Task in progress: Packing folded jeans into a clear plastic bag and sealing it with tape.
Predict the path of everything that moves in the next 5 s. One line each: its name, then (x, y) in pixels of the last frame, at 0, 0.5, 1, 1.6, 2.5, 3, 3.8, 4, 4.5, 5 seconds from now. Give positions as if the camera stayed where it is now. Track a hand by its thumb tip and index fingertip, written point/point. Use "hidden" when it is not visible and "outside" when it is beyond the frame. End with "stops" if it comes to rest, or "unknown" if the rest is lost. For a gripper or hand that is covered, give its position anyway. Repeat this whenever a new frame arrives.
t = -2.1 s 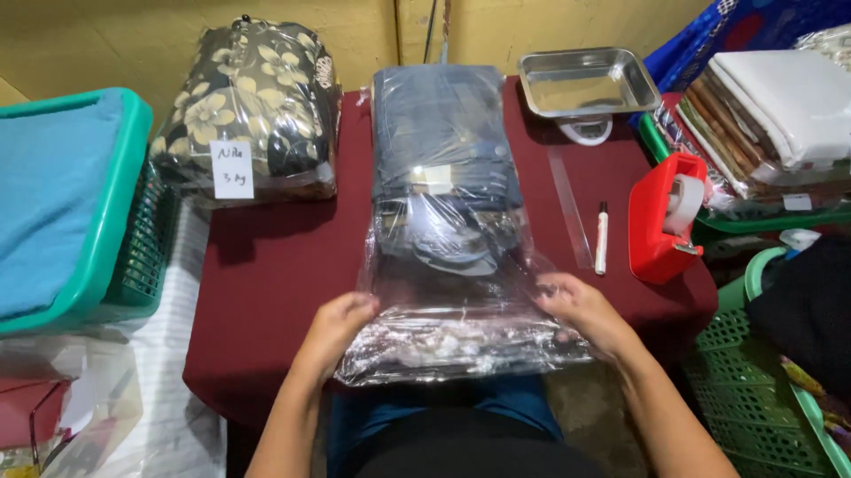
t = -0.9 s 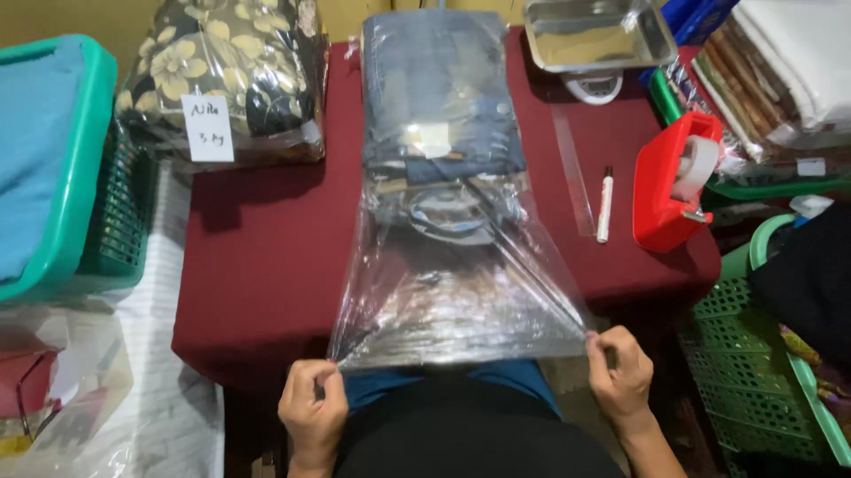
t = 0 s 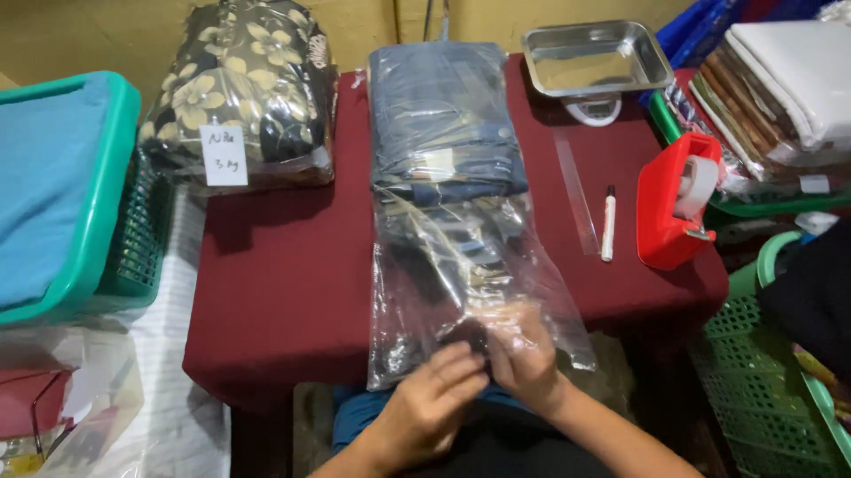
clear plastic bag of folded jeans: (449, 207) (449, 204) (447, 202) (450, 193) (448, 196) (449, 207) (446, 185) stops
left hand: (464, 397)/(481, 378) (451, 333)/(452, 296) (432, 266)/(408, 244) (436, 244)/(412, 229) unknown
right hand: (495, 327)/(483, 317) (459, 285)/(454, 262) (453, 290)/(446, 270) (452, 265)/(443, 250) (566, 408)/(532, 398) (530, 179)/(515, 166) (532, 239)/(529, 217) (548, 279)/(546, 254) (563, 322)/(575, 285) (593, 321)/(596, 306)

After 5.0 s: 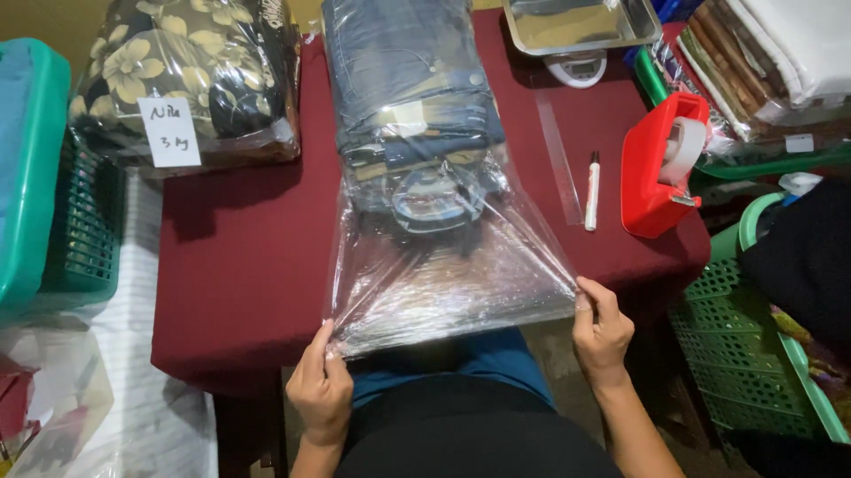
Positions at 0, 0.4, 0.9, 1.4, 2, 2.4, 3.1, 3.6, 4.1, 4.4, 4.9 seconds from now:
clear plastic ruler: (558, 161) (558, 161) (558, 161) (553, 131) (487, 267) (473, 288) (480, 292) stops
left hand: (332, 347)/(333, 322) (329, 367)/(338, 346) (420, 370)/(414, 326) (444, 302)/(460, 283) (446, 302)/(463, 287) (450, 313)/(469, 306) (439, 293)/(464, 284) (430, 291)/(450, 288) (427, 288)/(441, 288) (431, 287)/(447, 288) (433, 290)/(453, 285)
right hand: (580, 293)/(583, 278) (576, 314)/(571, 297) (558, 187)/(565, 162) (565, 169)/(571, 157) (526, 289)/(515, 254) (515, 305)/(490, 275) (576, 271)/(565, 259) (564, 266)/(555, 267) (576, 292)/(567, 262) (567, 289)/(563, 278) (565, 270)/(568, 272)

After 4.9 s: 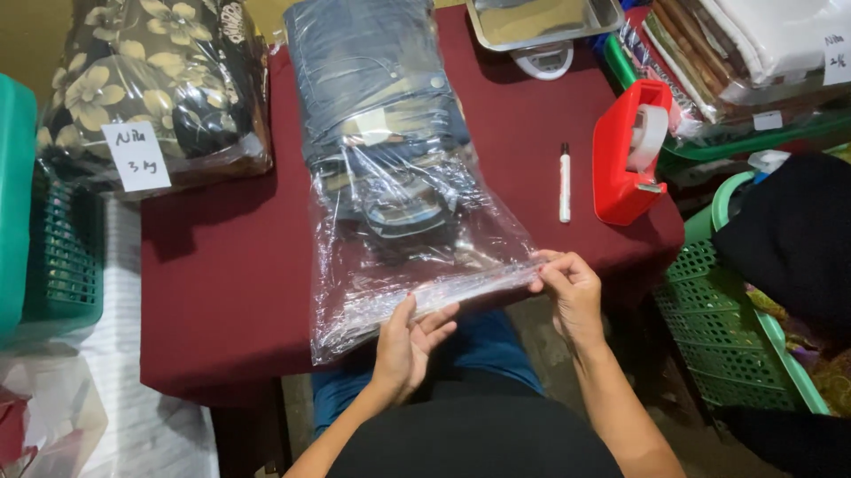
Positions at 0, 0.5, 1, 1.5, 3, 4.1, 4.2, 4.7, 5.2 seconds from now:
clear plastic bag of folded jeans: (394, 170) (393, 165) (394, 164) (393, 163) (388, 161) (389, 163) (390, 161) (398, 158) (395, 149)
clear plastic ruler: (455, 292) (445, 292) (449, 291) (455, 291) (444, 301) (428, 302) (431, 300) (439, 295) (437, 289)
left hand: (410, 296)/(431, 288) (408, 317)/(403, 286) (392, 301)/(405, 293) (389, 299)/(392, 295) (299, 346)/(298, 338) (373, 323)/(385, 307) (372, 322)/(385, 306) (370, 320)/(381, 303) (358, 310)/(365, 296)
right hand: (543, 267)/(545, 269) (543, 265)/(548, 268) (541, 264)/(549, 269) (567, 260)/(573, 249) (503, 285)/(484, 277) (518, 291)/(497, 274) (525, 289)/(504, 273) (534, 283)/(516, 272) (534, 279)/(519, 269)

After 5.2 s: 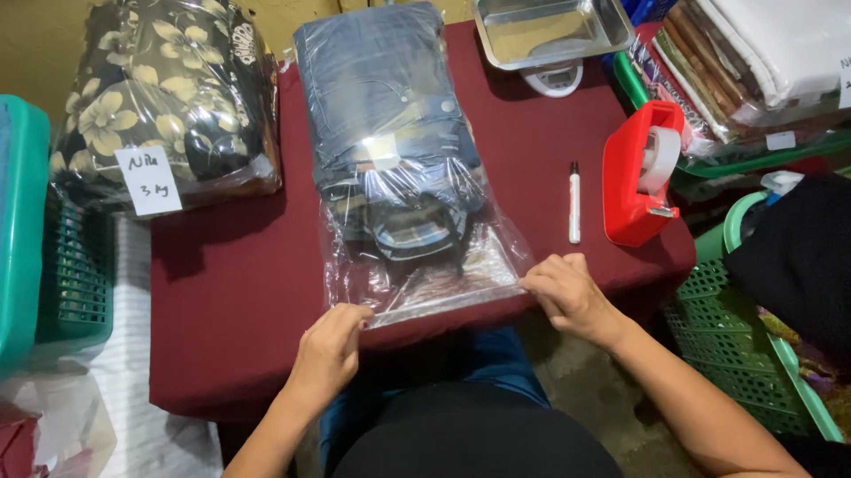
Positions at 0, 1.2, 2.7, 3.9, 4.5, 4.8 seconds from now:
clear plastic ruler: (439, 304) (441, 305) (437, 298) (437, 284) stops
left hand: (358, 324)/(366, 311) (356, 332)/(369, 312) (353, 331)/(372, 306) (340, 311)/(338, 287) (375, 302)/(383, 278) (368, 303)/(382, 286)
right hand: (537, 293)/(522, 284) (535, 296)/(518, 283) (535, 282)/(517, 270) (521, 282)/(512, 263) stops

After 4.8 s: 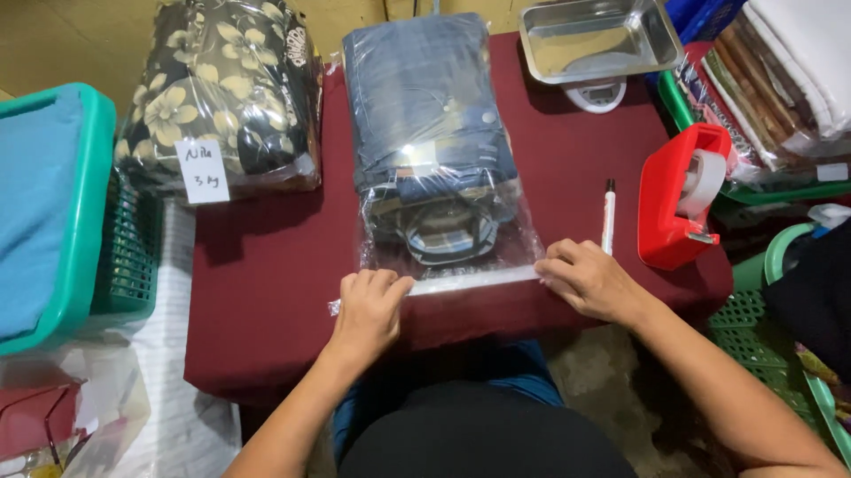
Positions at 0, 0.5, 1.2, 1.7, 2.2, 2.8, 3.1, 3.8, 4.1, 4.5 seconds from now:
clear plastic ruler: (463, 281) (461, 278) (461, 268) (462, 267) (462, 268) (457, 265) (459, 267) (457, 252) stops
left hand: (394, 298)/(410, 282) (386, 302)/(406, 280) (396, 282)/(410, 263) (394, 282)/(411, 258) (382, 291)/(384, 260) (393, 287)/(400, 262) (385, 281)/(399, 261) (374, 274)/(392, 258) (374, 267)/(393, 248) (390, 267)/(398, 244)
right hand: (547, 287)/(538, 272) (555, 275)/(540, 260) (543, 259)/(540, 248) (539, 265)/(534, 249) (535, 264)/(527, 247) (535, 262)/(527, 244) (534, 263)/(528, 243) (536, 247)/(531, 236) (534, 242)/(533, 235) (531, 233)/(537, 223)

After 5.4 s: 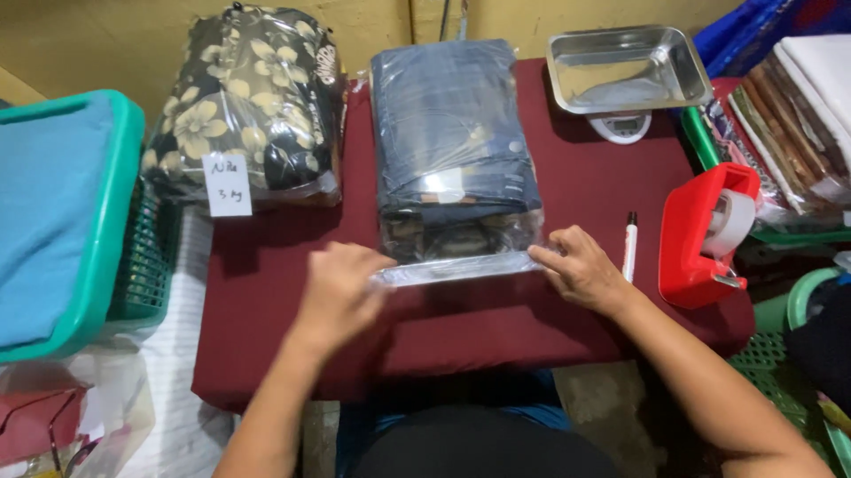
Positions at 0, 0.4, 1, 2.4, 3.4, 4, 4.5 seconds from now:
clear plastic bag of folded jeans: (452, 162) (456, 156) (456, 153) (456, 141) (463, 142) stops
clear plastic ruler: (463, 268) (471, 265) (470, 260) (471, 244) (482, 242) (479, 243) (489, 240)
left hand: (379, 287)/(381, 260) (397, 279)/(412, 259) (390, 275)/(408, 260) (421, 254)/(415, 211) (466, 247)/(482, 157) stops
right hand: (546, 269)/(533, 250) (552, 265)/(536, 246) (555, 261)/(543, 246) (542, 229)/(547, 225) (543, 227)/(558, 209) (730, 227)/(740, 222) (724, 255)/(712, 256)

